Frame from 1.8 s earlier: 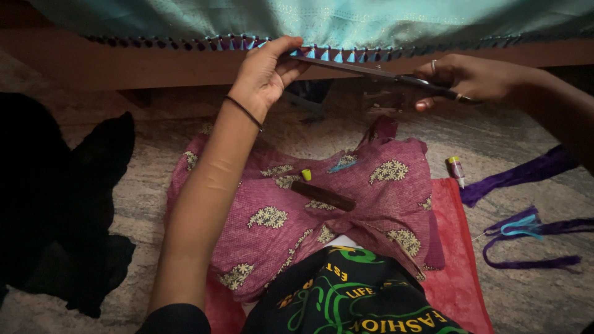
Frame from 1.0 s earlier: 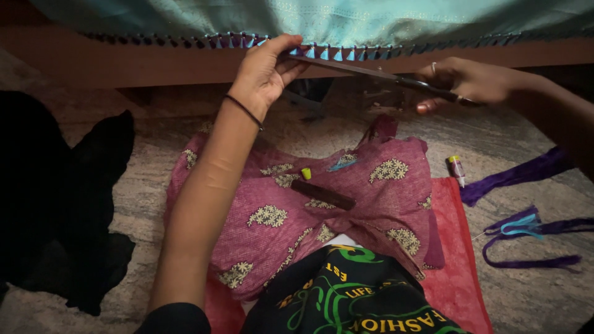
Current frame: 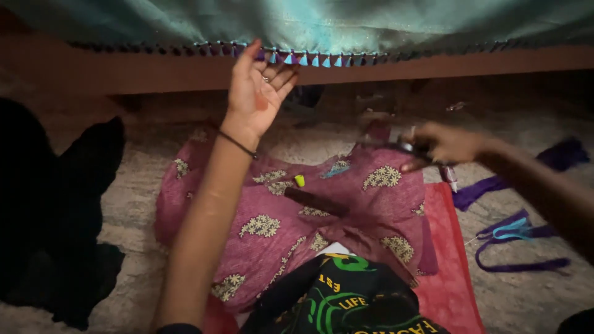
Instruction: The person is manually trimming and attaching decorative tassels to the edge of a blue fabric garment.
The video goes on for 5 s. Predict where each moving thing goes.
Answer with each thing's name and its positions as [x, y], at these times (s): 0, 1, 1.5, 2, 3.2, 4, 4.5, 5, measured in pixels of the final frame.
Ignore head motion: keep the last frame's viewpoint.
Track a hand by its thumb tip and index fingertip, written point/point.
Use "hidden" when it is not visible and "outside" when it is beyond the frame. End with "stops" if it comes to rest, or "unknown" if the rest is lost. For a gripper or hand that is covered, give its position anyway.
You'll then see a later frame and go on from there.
black-handled scissors: [394, 146] [405, 117] [409, 108] [402, 100] [401, 106] [385, 181] [349, 225] [350, 224]
light blue tasselled fabric: [325, 26] [333, 26] [336, 24] [334, 25] [333, 26] [326, 25] [314, 21] [308, 25]
left hand: [255, 45]/[277, 47] [289, 76]/[278, 73] [238, 55]/[279, 50] [240, 56]/[280, 53] [241, 57]/[280, 56] [214, 71]/[248, 61] [171, 76]/[206, 56] [194, 71]/[229, 53]
right hand: [402, 169]/[408, 158] [427, 150]/[447, 143] [435, 142]/[449, 132] [430, 135]/[440, 128] [427, 140]/[436, 133] [393, 202]/[403, 196] [372, 246]/[363, 232] [368, 249]/[366, 233]

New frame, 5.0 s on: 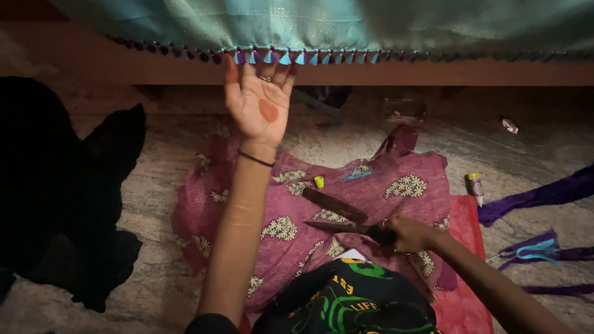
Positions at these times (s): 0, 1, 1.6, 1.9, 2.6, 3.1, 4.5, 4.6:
left hand: [225, 65]/[259, 50] [263, 71]/[266, 62] [271, 68]/[276, 63] [273, 71]/[278, 69] [281, 65]/[279, 65] [291, 65]/[293, 76] [245, 70]/[264, 63] [225, 69]/[251, 51]

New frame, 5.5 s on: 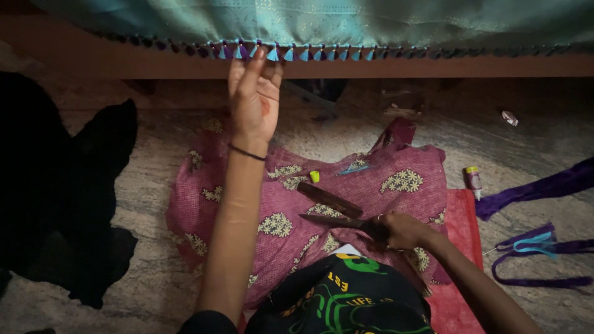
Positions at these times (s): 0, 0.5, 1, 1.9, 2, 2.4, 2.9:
light blue tasselled fabric: [336, 24] [334, 24] [336, 24] [335, 21] [335, 21] [332, 18] [320, 5]
left hand: [262, 57]/[250, 42] [270, 62]/[261, 58] [258, 65]/[261, 43] [195, 71]/[227, 57] [192, 73]/[228, 56] [171, 77]/[217, 20] [97, 96]/[127, 74]

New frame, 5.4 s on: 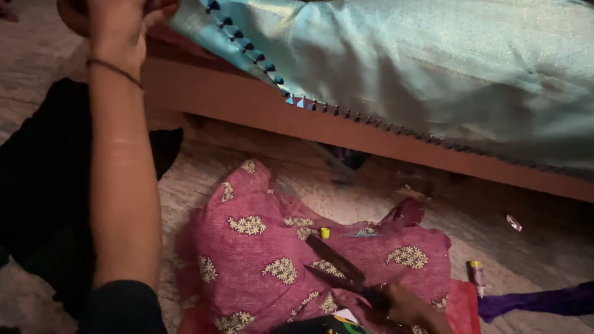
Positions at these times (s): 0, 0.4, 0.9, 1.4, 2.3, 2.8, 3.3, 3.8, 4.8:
black-handled scissors: [362, 290] [353, 289] [378, 293] stops
light blue tasselled fabric: hidden [355, 67] [335, 78] [336, 70] [338, 70] [341, 77] [345, 78] [365, 84] [376, 96]
right hand: [373, 315]/[363, 299] [367, 306]/[362, 304] [340, 256]/[335, 236] [236, 112]/[235, 111] [237, 106]/[235, 110] [230, 101]/[225, 100] [261, 113]/[257, 112] [316, 106]/[291, 108] [366, 119]/[340, 103]

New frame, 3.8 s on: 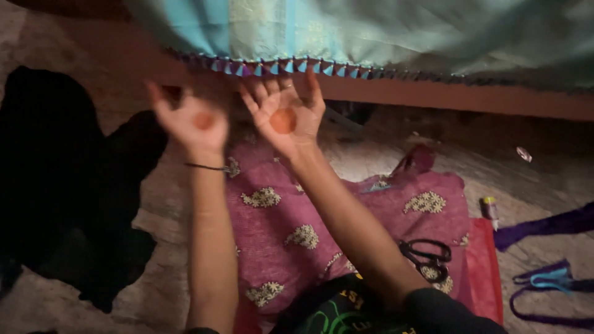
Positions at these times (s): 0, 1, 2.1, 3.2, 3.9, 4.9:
black-handled scissors: [416, 255] [416, 255] [416, 255] [396, 242] [420, 147] [421, 171]
light blue tasselled fabric: [362, 35] [377, 47] [373, 38] [375, 42] [383, 42] [372, 42]
left hand: [148, 88]/[183, 66] [183, 67]/[213, 42] [251, 68]/[273, 55] [266, 65]/[264, 62] [280, 67]/[272, 66] [280, 68]/[286, 63]
right hand: [313, 70]/[288, 78] [370, 75]/[339, 63] [309, 104]/[314, 94] [427, 271]/[423, 249] [433, 169]/[436, 166] [417, 189]/[410, 170]

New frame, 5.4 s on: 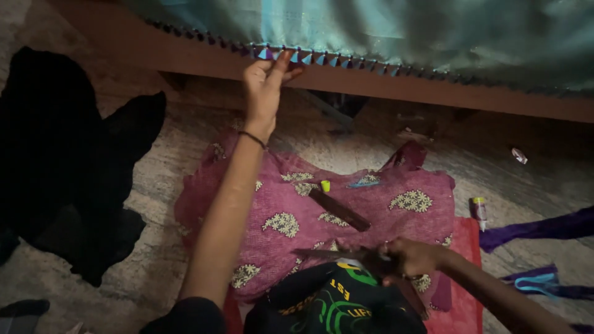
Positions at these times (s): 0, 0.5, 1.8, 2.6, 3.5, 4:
black-handled scissors: [362, 257] [356, 238] stops
light blue tasselled fabric: [371, 32] [365, 33] [376, 18] [389, 17] [395, 18] [402, 20]
left hand: [284, 55]/[292, 64] [283, 56]/[294, 64] [301, 45]/[302, 37] [282, 54]/[281, 42] [283, 55]/[281, 45] [294, 29]/[310, 23]
right hand: [385, 283]/[385, 265] [325, 159]/[317, 157] [293, 53]/[284, 51] [297, 58]/[289, 57] [295, 62]/[296, 66] [345, 219]/[359, 223]

